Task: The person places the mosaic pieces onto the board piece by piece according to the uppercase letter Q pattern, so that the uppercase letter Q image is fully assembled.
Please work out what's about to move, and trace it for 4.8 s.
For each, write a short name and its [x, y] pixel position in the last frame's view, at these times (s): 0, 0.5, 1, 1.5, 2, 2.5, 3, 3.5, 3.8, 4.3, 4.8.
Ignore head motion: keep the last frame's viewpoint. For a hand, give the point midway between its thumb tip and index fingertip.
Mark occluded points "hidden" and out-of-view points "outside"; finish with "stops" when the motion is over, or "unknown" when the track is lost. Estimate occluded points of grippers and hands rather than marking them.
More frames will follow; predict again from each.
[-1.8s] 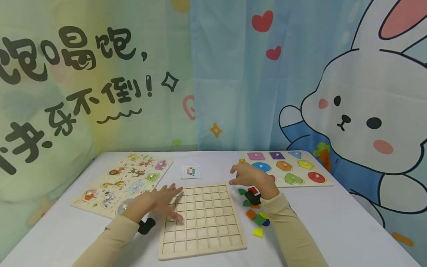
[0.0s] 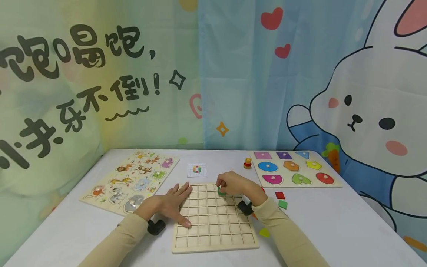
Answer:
red square mosaic piece: [263, 189] [263, 189] [263, 189] [263, 189] [263, 189] [263, 189] [263, 189] [259, 190] [258, 190] [259, 187] [259, 181]
right hand: [224, 188] [222, 191] [223, 191] [224, 192] [228, 189] [249, 181] [261, 184] [263, 186] [263, 189] [263, 189] [262, 180]

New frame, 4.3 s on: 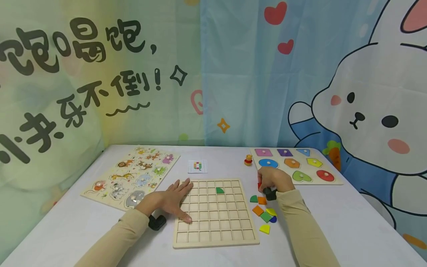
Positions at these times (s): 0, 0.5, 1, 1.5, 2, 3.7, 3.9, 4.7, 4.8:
red square mosaic piece: [260, 185] [260, 178] [247, 176] [227, 187] [221, 194] stops
right hand: [264, 186] [263, 177] [249, 174] [232, 182] [227, 189] [227, 193] stops

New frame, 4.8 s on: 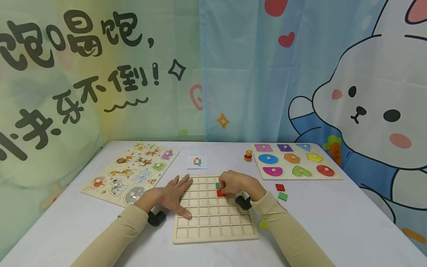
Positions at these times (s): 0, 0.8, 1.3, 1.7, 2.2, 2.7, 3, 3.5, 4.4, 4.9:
red square mosaic piece: [280, 187] [280, 187] [280, 187] [280, 187] [280, 187] [278, 189] [278, 190] [276, 188] [260, 175] [242, 178]
right hand: [228, 190] [227, 190] [231, 188] [248, 184] [277, 182] [280, 186] [280, 187] [278, 186] [262, 176] [245, 176]

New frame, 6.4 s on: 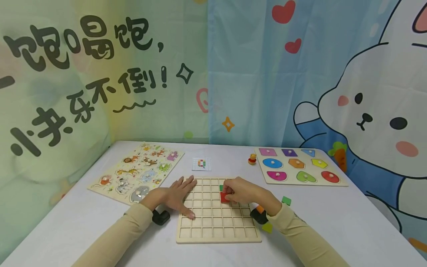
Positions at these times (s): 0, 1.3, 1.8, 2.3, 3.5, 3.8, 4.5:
right hand: [230, 195] [230, 198] [229, 199] [230, 199] [230, 199] [230, 199] [241, 193]

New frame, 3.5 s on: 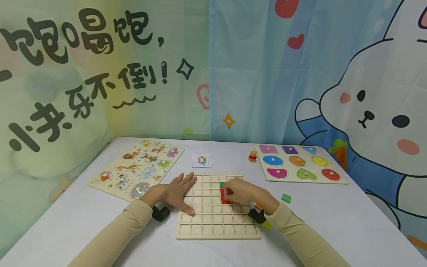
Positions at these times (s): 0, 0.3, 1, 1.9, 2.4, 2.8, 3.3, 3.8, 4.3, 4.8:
green quarter-circle mosaic piece: hidden hidden [256, 196] [256, 196] [255, 194] [249, 190] [237, 200] [227, 207] stops
right hand: [230, 197] [231, 197] [241, 190] [258, 194] [258, 195] [249, 188] [240, 196] [230, 203] stops

